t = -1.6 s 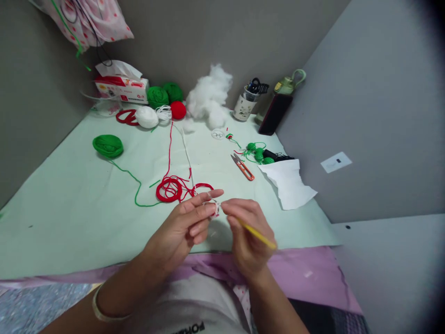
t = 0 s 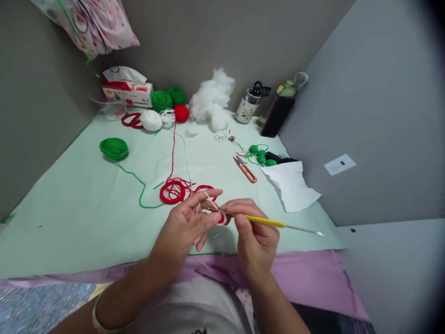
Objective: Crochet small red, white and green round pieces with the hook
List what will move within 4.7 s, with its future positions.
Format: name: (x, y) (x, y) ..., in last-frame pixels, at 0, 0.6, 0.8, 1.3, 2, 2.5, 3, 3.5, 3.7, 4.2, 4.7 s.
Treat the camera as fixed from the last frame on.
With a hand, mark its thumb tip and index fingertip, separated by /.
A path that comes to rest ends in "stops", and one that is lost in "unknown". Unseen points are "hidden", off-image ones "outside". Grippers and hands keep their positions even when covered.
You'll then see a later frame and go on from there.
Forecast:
yellow-handled crochet hook: (265, 221) (276, 238) (268, 232) (271, 215) (240, 263) (246, 246) (262, 211) (275, 225) (276, 234) (267, 247) (251, 249)
left hand: (224, 211)/(222, 192) (225, 214)/(218, 191) (227, 214)/(219, 188) (227, 217)/(215, 185) (226, 215)/(219, 189) (227, 216)/(222, 190) (225, 212)/(226, 194) (224, 217)/(222, 195) (222, 213)/(222, 196) (223, 211)/(222, 193) (224, 211)/(224, 197)
right hand: (235, 213)/(225, 211) (249, 221)/(234, 216) (241, 218)/(228, 214) (251, 213)/(238, 215) (226, 228)/(217, 217) (225, 220)/(216, 210) (240, 206)/(231, 207) (247, 218)/(235, 217) (248, 221)/(233, 220) (233, 225)/(222, 215) (230, 222)/(220, 213)

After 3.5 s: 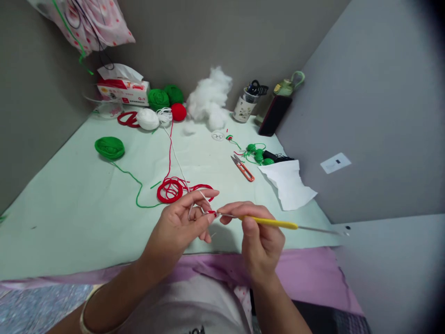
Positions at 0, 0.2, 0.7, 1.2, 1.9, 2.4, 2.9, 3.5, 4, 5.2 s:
yellow-handled crochet hook: (271, 223) (272, 232) (263, 245) (247, 247) (264, 204) (233, 256) (253, 229) (258, 214) (258, 207) (253, 199)
left hand: (221, 216)/(219, 194) (219, 212)/(219, 195) (220, 209)/(220, 192) (221, 210)/(221, 195) (221, 206)/(222, 195) (224, 213)/(218, 190) (223, 214)/(220, 191) (222, 209)/(222, 191) (225, 217)/(224, 196) (216, 205)/(217, 194)
right hand: (244, 216)/(232, 215) (244, 220)/(230, 218) (230, 224)/(219, 214) (227, 221)/(217, 212) (251, 200)/(236, 206) (221, 225)/(209, 214) (223, 215)/(215, 206) (233, 210)/(223, 209) (243, 203)/(232, 208) (242, 196)/(230, 205)

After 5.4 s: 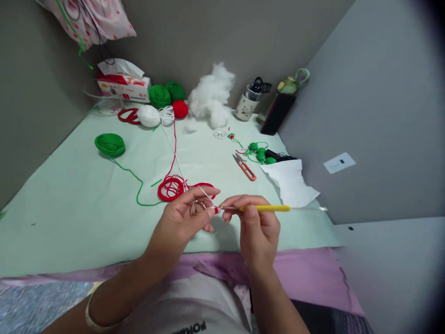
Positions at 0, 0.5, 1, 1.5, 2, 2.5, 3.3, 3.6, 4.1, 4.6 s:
yellow-handled crochet hook: (266, 208) (266, 208) (239, 251) (259, 207) (267, 210) (238, 267) (258, 233) (259, 211) (264, 200) (363, 210)
small red and white crochet round: (214, 211) (217, 211) (213, 211) (220, 213) (212, 211) (213, 214) (211, 209) (218, 211) (238, 225) (224, 230)
left hand: (219, 207)/(220, 192) (224, 208)/(221, 187) (226, 208)/(225, 193) (225, 209)/(226, 193) (219, 208)/(220, 192) (224, 216)/(220, 189) (220, 204)/(221, 193) (223, 206)/(224, 194) (225, 217)/(227, 207) (138, 172)/(138, 170)
right hand: (247, 205)/(233, 208) (247, 204)/(235, 207) (222, 216)/(214, 207) (239, 202)/(229, 203) (247, 208)/(233, 208) (216, 228)/(209, 221) (230, 217)/(222, 209) (236, 204)/(226, 203) (258, 202)/(249, 212) (367, 242)/(297, 231)

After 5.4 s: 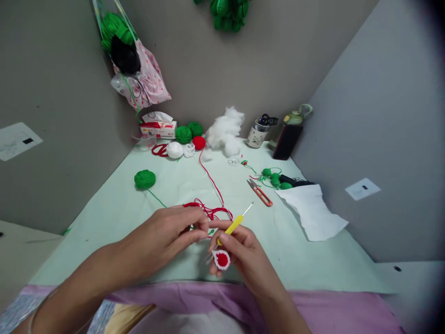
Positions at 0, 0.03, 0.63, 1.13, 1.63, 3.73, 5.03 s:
yellow-handled crochet hook: (233, 225) (234, 225) (258, 239) (261, 238) (258, 240) (253, 244) (251, 241)
small red and white crochet round: (222, 260) (222, 257) (249, 273) (254, 273) (251, 277) (247, 279) (245, 276)
green yarn ball: (145, 179) (145, 179) (143, 179) (150, 177) (153, 179) (157, 177) (157, 165)
left hand: (202, 228)/(200, 239) (203, 226)/(201, 237) (151, 185)/(154, 177) (151, 184)/(150, 175) (148, 177)/(153, 178) (161, 173)/(155, 175) (222, 218)/(234, 222)
right hand: (222, 232)/(210, 225) (222, 230)/(210, 225) (242, 245)/(239, 253) (245, 245)/(243, 256) (242, 248)/(241, 258) (239, 251)/(237, 260) (239, 248)/(232, 256)

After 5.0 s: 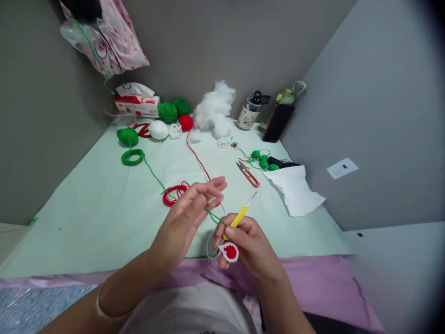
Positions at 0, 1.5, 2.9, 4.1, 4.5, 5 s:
yellow-handled crochet hook: (237, 219) (259, 232) (263, 226) (251, 227) (252, 228) (256, 222)
small red and white crochet round: (230, 251) (226, 222) (220, 225) (223, 222) (224, 223) (229, 218)
left hand: (206, 197)/(220, 201) (228, 214)/(223, 186) (226, 217)/(222, 193) (225, 205)/(225, 193) (227, 214)/(226, 195) (228, 214)/(222, 192)
right hand: (225, 226)/(218, 234) (228, 219)/(222, 211) (236, 215)/(228, 212) (225, 217)/(229, 213) (223, 219)/(229, 217) (229, 213)/(236, 215)

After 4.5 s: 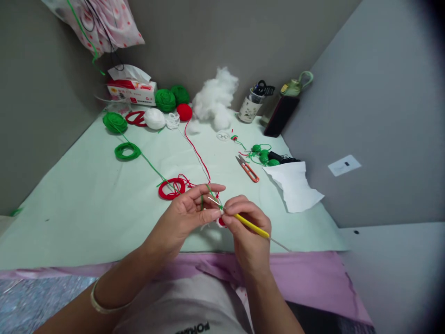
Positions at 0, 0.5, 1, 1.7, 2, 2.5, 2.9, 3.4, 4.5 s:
yellow-handled crochet hook: (252, 225) (256, 219) (252, 219) (253, 203) (261, 203) (277, 221) (274, 259) (263, 231) (248, 205)
small red and white crochet round: (222, 220) (228, 214) (223, 213) (218, 208) (217, 215) (217, 214) (216, 215) (220, 215) (226, 222)
left hand: (226, 210)/(225, 190) (227, 210)/(220, 187) (230, 216)/(220, 192) (219, 207)/(220, 194) (218, 210)/(219, 197) (219, 214)/(218, 197) (217, 212)/(216, 193) (226, 213)/(216, 191) (207, 192)/(210, 185)
right hand: (221, 215)/(228, 213) (228, 209)/(235, 211) (226, 207)/(230, 207) (241, 200)/(233, 200) (249, 201)/(238, 206) (249, 215)/(237, 216) (236, 232)/(225, 227) (234, 216)/(226, 211) (226, 213)/(227, 214)

